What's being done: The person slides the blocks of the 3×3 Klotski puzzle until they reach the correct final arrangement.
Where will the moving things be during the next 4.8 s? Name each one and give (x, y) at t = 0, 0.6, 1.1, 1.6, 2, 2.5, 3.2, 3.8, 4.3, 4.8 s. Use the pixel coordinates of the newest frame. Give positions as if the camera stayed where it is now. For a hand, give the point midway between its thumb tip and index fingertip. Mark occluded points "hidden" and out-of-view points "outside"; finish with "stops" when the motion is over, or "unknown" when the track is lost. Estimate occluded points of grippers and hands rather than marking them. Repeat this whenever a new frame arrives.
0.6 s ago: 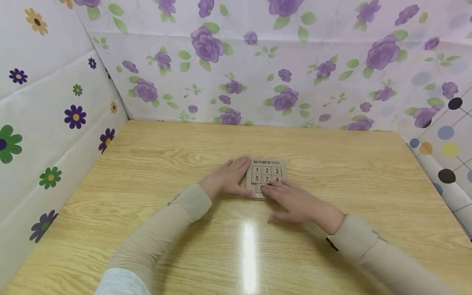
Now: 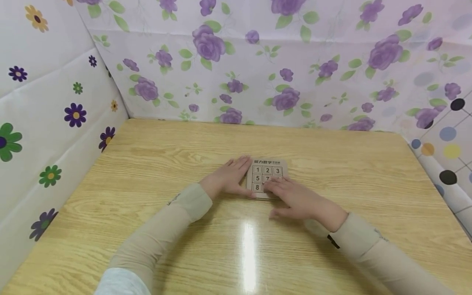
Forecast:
wooden number 5 tile: (257, 178) (257, 178) (257, 178) (257, 178) (257, 178) (257, 178) (257, 178) (258, 178) (267, 179) (268, 178)
wooden number 4 tile: (278, 179) (278, 179) (278, 180) (278, 182) (278, 189) (278, 189) (279, 189) hidden hidden hidden
wooden number 7 tile: (268, 179) (268, 179) (268, 179) (268, 179) (268, 179) (268, 178) (278, 180) hidden hidden hidden
right hand: (264, 198) (271, 200) (268, 196) (273, 197) (274, 202) (266, 192) (272, 191) (257, 190) (264, 190) (259, 200)

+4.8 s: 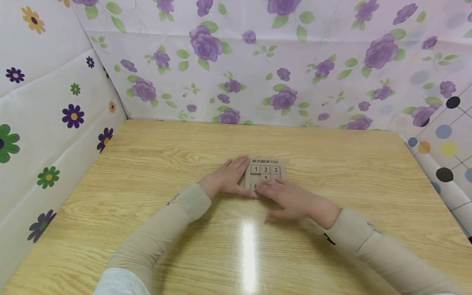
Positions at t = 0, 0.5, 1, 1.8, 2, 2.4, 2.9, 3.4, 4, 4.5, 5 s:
wooden number 5 tile: (265, 178) (265, 178) (265, 178) (265, 178) (265, 178) (265, 178) (265, 178) (265, 178) (265, 178) (266, 178) (276, 179)
wooden number 8 tile: (255, 187) (256, 179) stops
wooden number 6 tile: (266, 187) (266, 187) (265, 187) (257, 187) stops
wooden number 4 tile: hidden hidden hidden hidden (275, 187) (273, 187) (266, 187) stops
wooden number 7 tile: hidden hidden hidden (276, 178) (276, 178) (276, 178) (276, 178) (276, 181) (276, 188) stops

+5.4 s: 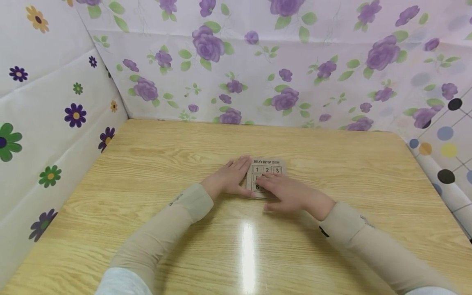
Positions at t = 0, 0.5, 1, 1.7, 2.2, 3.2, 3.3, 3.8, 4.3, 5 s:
wooden number 8 tile: (257, 178) (266, 178) stops
wooden number 4 tile: (267, 188) (267, 188) hidden hidden (267, 187) (257, 187) stops
wooden number 7 tile: hidden hidden hidden hidden hidden (277, 188) (277, 188) (267, 188) stops
right hand: (257, 191) (263, 191) (260, 200) (258, 191) (266, 198) (275, 200) (275, 200) (267, 198) (273, 195) (269, 194)

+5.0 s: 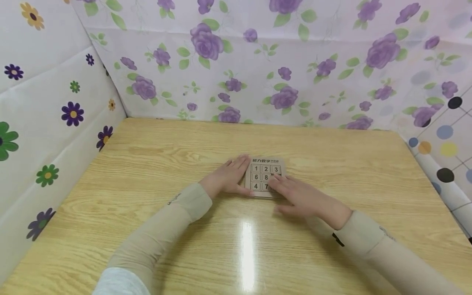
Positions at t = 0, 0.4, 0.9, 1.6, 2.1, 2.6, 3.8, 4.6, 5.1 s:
wooden number 8 tile: (266, 177) (266, 176) (276, 178) hidden hidden hidden (277, 177) stops
wooden number 6 tile: (256, 177) (256, 177) (256, 177) (265, 177) (266, 176) (266, 176) (266, 176) (266, 180) (266, 187)
wooden number 7 tile: (266, 187) (266, 187) (266, 187) (266, 187) hidden hidden (256, 186) stops
right hand: (267, 193) (263, 189) (267, 189) (262, 189) (258, 196) (254, 191) (258, 199) (266, 192) (269, 194)

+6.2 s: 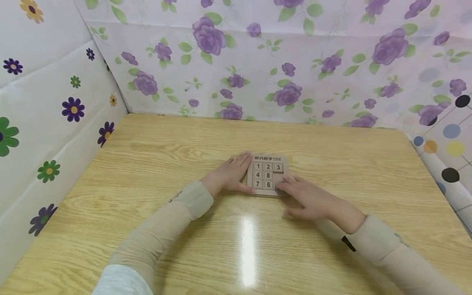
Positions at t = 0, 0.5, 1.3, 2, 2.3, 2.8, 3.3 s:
wooden number 5 tile: (279, 185) (279, 176) (278, 175) (278, 175) (278, 175) (278, 175) hidden
wooden number 6 tile: (268, 184) (268, 184) (274, 184) (279, 185) stops
right hand: (276, 195) (276, 189) (271, 197) (273, 190) (266, 188) (268, 197) unknown

